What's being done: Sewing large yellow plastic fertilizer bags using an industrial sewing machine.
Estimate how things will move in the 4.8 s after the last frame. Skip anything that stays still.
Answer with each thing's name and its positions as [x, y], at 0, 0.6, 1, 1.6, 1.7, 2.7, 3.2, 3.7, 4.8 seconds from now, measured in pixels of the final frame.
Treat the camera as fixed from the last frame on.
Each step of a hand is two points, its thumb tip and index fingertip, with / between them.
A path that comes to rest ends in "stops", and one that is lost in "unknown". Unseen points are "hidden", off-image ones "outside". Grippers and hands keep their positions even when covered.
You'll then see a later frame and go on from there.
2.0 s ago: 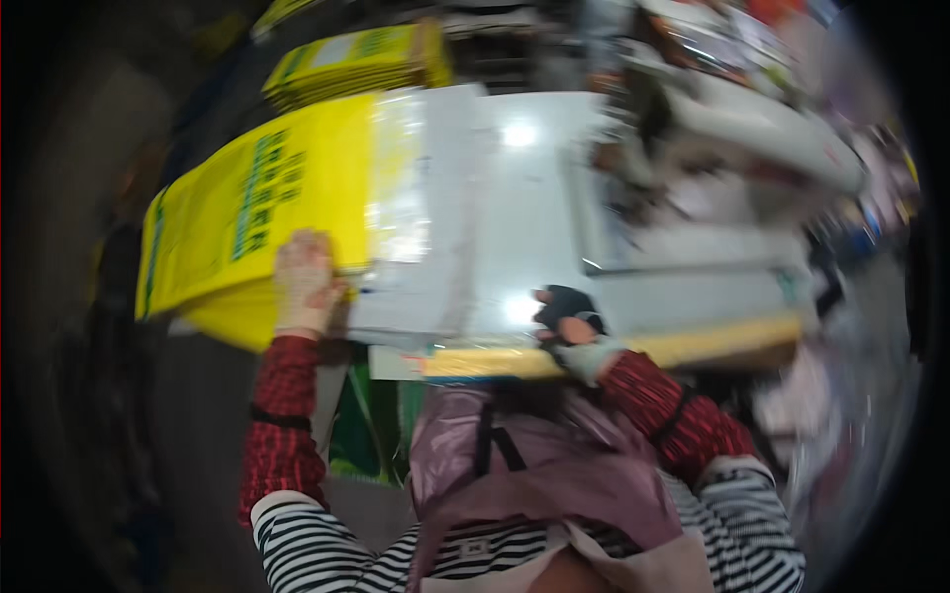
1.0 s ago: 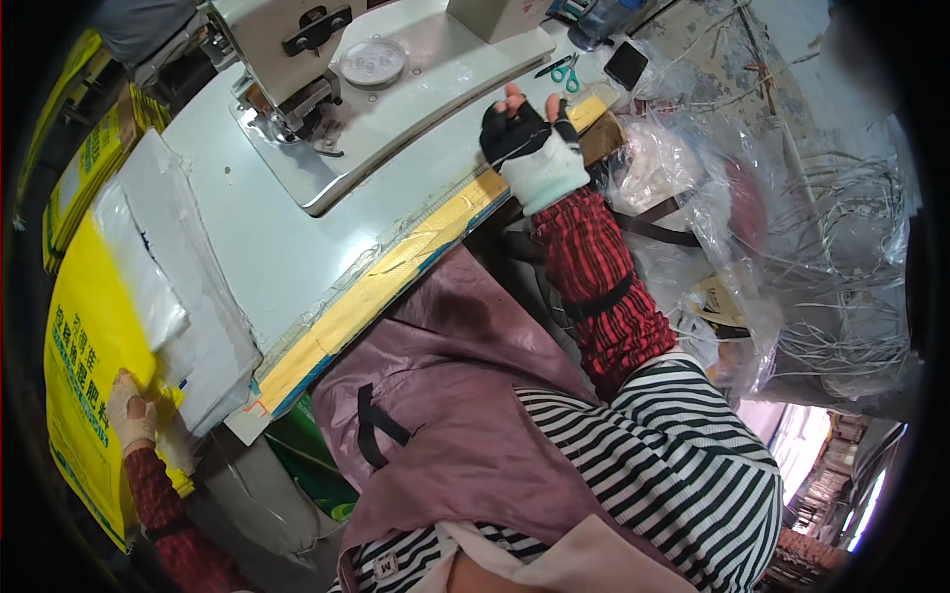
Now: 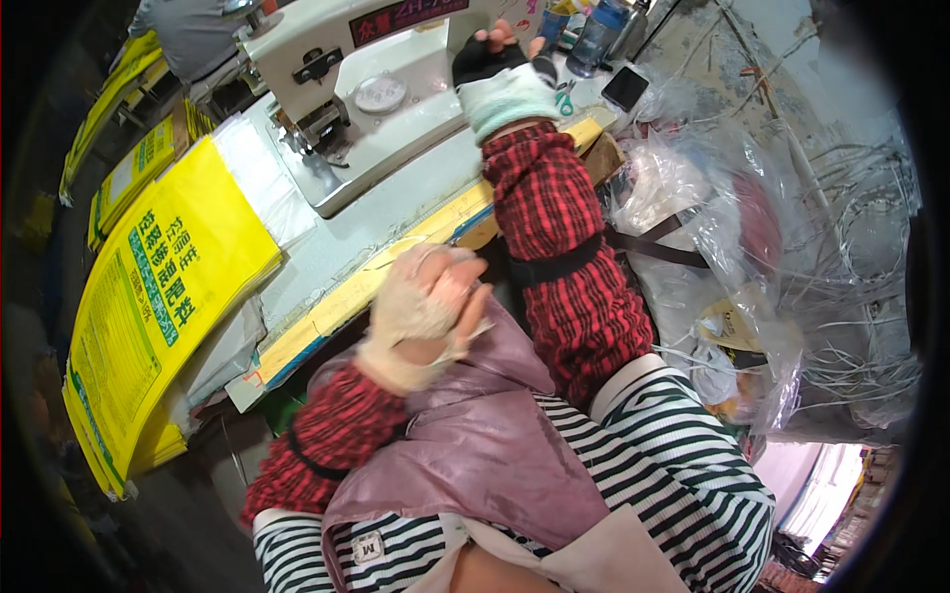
left hand: [479, 292]/[483, 265] [506, 277]/[503, 257] [563, 248]/[541, 226] [527, 272]/[520, 249] [506, 276]/[498, 253] [531, 257]/[511, 252] [521, 256]/[520, 258] [477, 294]/[467, 279] [330, 273]/[322, 261]
right hand: [546, 41]/[509, 28] [496, 63]/[471, 58] [460, 116]/[446, 106] [337, 154]/[334, 141] [325, 169]/[322, 157] [323, 238]/[320, 226] [329, 222]/[323, 212] [415, 114]/[400, 115] [556, 104]/[549, 106]

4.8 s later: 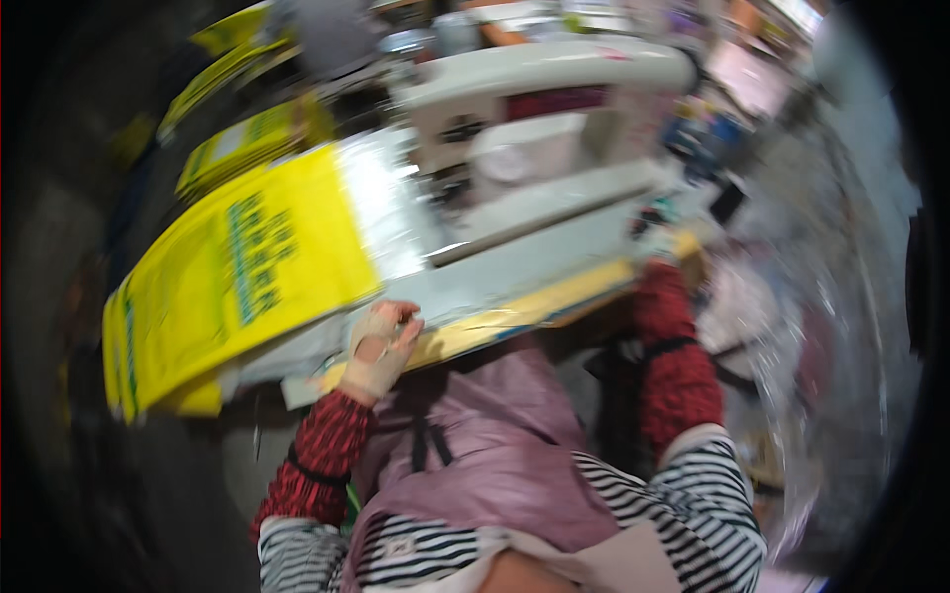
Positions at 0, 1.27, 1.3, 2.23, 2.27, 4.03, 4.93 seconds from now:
yellow fertilizer bag with clear liner: [230, 274] [222, 297] [226, 296] [250, 323] [255, 325] [297, 304] [350, 304]
black pen: hidden [623, 221] [608, 225] hidden hidden hidden [383, 323]
left hand: [417, 327]/[412, 314] [302, 323]/[294, 323] [303, 332]/[294, 330] [183, 411]/[182, 406] [186, 415]/[185, 408] [270, 340]/[262, 327] [369, 346]/[375, 357]
right hand: [649, 206]/[642, 207] [616, 236]/[613, 229] [592, 245]/[591, 236] [325, 323]/[326, 307] [330, 329]/[329, 311] [367, 311]/[355, 311] [377, 331]/[380, 332]

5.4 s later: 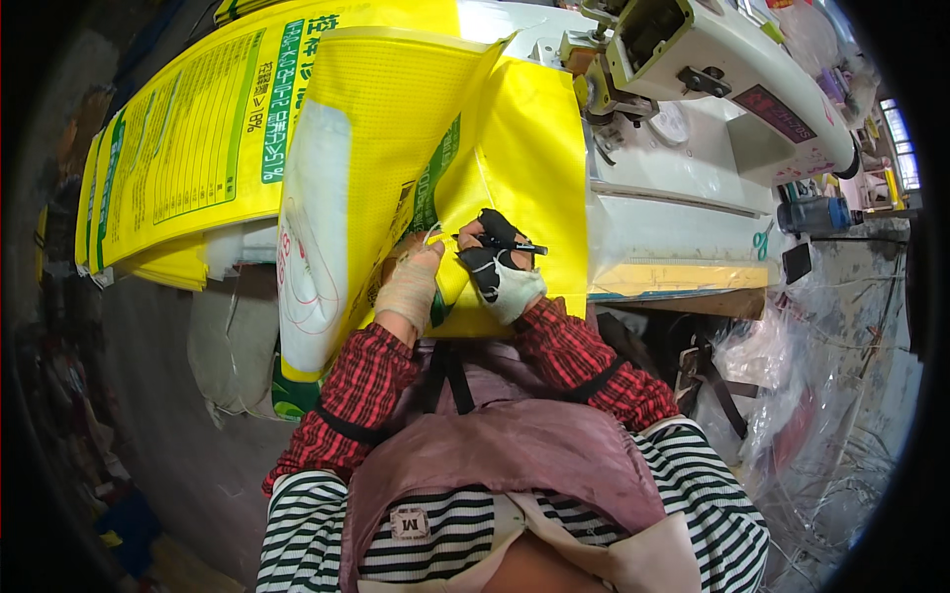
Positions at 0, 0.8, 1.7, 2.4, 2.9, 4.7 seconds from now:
yellow fertilizer bag with clear liner: [423, 178] [425, 170] [425, 170] [387, 168] [246, 184] [265, 208]
black pen: [503, 243] [497, 244] [505, 234] [748, 242] [739, 227] [739, 227]
left hand: [438, 250]/[438, 246] [440, 256]/[442, 250] [436, 261]/[440, 246] [337, 256]/[328, 233] [93, 187]/[81, 206] unknown
right hand: [461, 247]/[468, 248] [459, 243]/[464, 246] [468, 247]/[473, 246] [739, 224]/[730, 236] [600, 238]/[595, 250] [490, 264]/[496, 251]

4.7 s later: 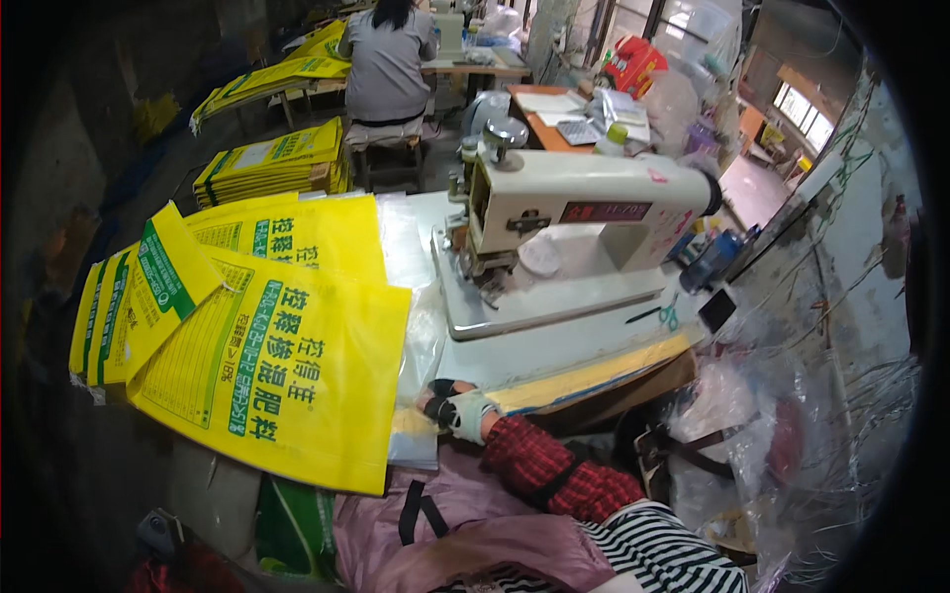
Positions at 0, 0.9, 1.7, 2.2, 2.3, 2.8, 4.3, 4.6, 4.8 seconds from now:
yellow fertilizer bag with clear liner: [252, 363] [265, 354] [256, 364] [252, 356] [258, 364] [267, 376] [238, 436] [221, 452] [214, 463]
right hand: [422, 401]/[430, 393] [428, 401]/[434, 400] [414, 413]/[420, 410] [430, 414]/[430, 401] [389, 448]/[382, 435] [406, 373]/[416, 365] [398, 452]/[387, 448] [398, 434]/[375, 432] [397, 439]/[377, 437]

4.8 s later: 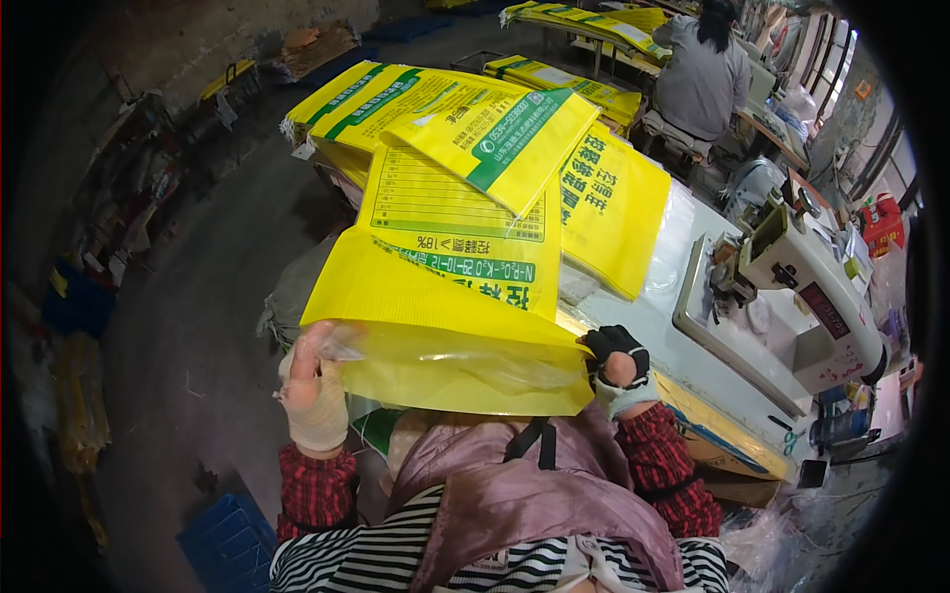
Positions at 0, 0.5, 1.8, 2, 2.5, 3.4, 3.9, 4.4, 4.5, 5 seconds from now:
yellow fertilizer bag with clear liner: [453, 252] [465, 253] [594, 229] [598, 229] [563, 225] [561, 232] [580, 225] [601, 227] [609, 229] [630, 266]
left hand: [314, 342]/[333, 321] [315, 304]/[327, 304] [606, 123]/[594, 120] [685, 222]/[668, 209] [654, 240]/[640, 234] [651, 261]/[638, 252] [661, 253]/[649, 245] [666, 219]/[658, 221] [679, 214]/[670, 219] [689, 271]/[685, 276]
right hand: [595, 355]/[585, 342] [587, 368]/[580, 355] [569, 411]/[569, 399] [589, 441]/[590, 419] [796, 295]/[793, 284] [802, 208]/[805, 192] [794, 209]/[809, 205] [647, 345]/[646, 338] [633, 360]/[634, 352] [665, 420]/[672, 407]

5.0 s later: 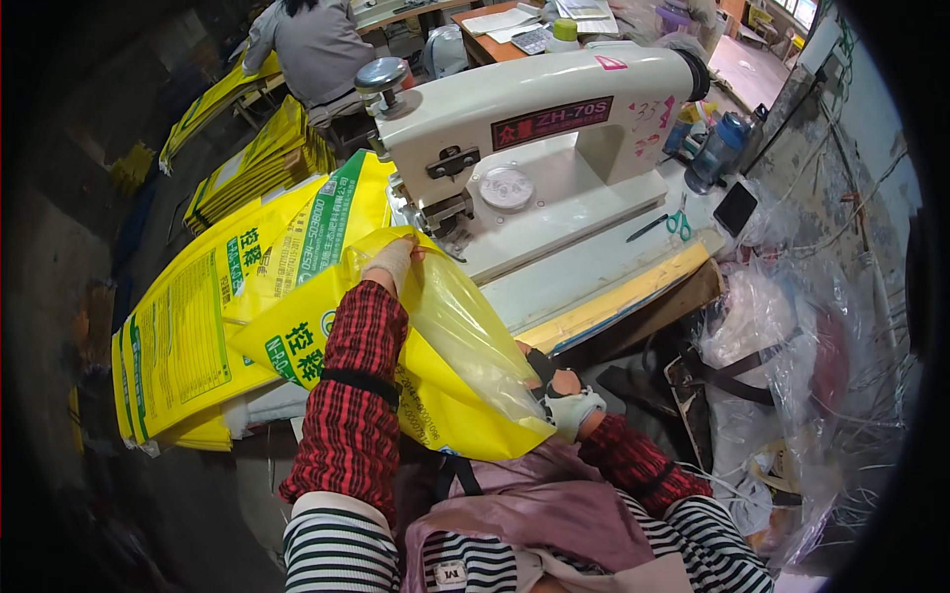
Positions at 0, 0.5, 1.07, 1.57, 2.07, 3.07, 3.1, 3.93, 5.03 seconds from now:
yellow fertilizer bag with clear liner: [349, 311] [346, 329] [316, 266] [302, 241] [316, 277] [296, 285] [297, 283] [313, 298] [324, 289]
left hand: [413, 231]/[416, 237] [405, 246]/[408, 251] [398, 238]/[391, 237] [386, 247]/[384, 245] [394, 391]/[386, 386] [366, 397]/[361, 376] [363, 395]/[358, 374] [465, 444]/[459, 444] [465, 430]/[456, 416]
right hand: [516, 386]/[514, 362] [522, 403]/[512, 379] [448, 322]/[458, 328] [447, 299]/[453, 308] [448, 320]/[443, 282] [447, 337]/[447, 320] [449, 338]/[448, 321] [453, 310]/[459, 311] [436, 283]/[451, 299]

